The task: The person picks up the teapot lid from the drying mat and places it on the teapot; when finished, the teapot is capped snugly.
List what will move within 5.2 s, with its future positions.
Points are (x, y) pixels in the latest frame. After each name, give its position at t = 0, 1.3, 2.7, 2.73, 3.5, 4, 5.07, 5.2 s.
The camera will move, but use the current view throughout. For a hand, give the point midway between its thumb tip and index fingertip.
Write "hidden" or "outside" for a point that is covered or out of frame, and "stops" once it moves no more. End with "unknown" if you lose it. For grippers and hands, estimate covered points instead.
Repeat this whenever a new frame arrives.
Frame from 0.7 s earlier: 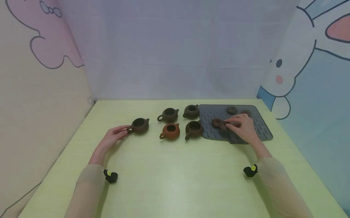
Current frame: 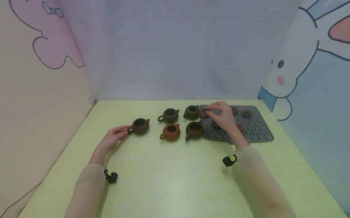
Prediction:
dark brown teapot lid: (204, 113) (148, 109) (138, 122) stops
left hand: (128, 128) (128, 129) (128, 129) (128, 129) (128, 129) (127, 128) (128, 121) (131, 120)
right hand: (205, 110) (149, 105) (137, 118) (137, 118) (138, 119) (143, 118) (179, 116) (184, 116)

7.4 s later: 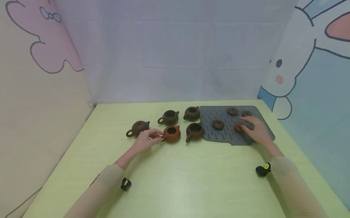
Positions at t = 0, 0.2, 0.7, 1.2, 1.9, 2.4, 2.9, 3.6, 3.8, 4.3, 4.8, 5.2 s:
red clay teapot lid: (238, 128) (239, 128) (238, 128) (233, 122) (217, 122) (204, 122) (188, 123) (176, 127) (174, 128) (172, 130) stops
right hand: (239, 122) (239, 124) (239, 125) (233, 121) (219, 120) (205, 120) (189, 123) (176, 126) (174, 126) (171, 128) stops

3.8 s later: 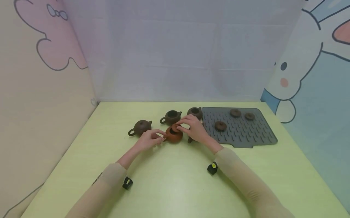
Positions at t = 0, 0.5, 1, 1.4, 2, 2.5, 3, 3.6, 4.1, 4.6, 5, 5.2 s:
left hand: (165, 137) (164, 137) (164, 137) (164, 137) (165, 137) (166, 132) (173, 131) (184, 135) (187, 138) stops
right hand: (176, 127) (173, 128) (173, 128) (173, 128) (175, 127) (188, 122) (202, 120) (218, 119) (221, 120) (221, 123) stops

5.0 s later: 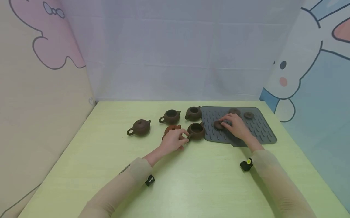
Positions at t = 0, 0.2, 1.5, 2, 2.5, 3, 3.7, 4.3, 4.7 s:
dark brown teapot lid: (219, 125) (219, 125) (204, 123) (196, 126) stops
left hand: (188, 139) (188, 139) (188, 138) (188, 138) (188, 138) (188, 138) (187, 136) (169, 115) (163, 115)
right hand: (220, 122) (219, 122) (205, 121) (198, 124) (197, 125) stops

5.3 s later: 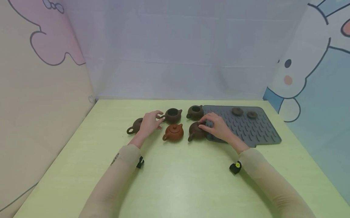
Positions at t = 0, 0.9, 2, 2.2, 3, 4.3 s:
dark brown teapot lid: (237, 111) (237, 111) (237, 111) (237, 111) (237, 112) (210, 95)
right hand: (198, 125) (211, 116) (235, 103) (237, 104) (239, 108) (212, 92)

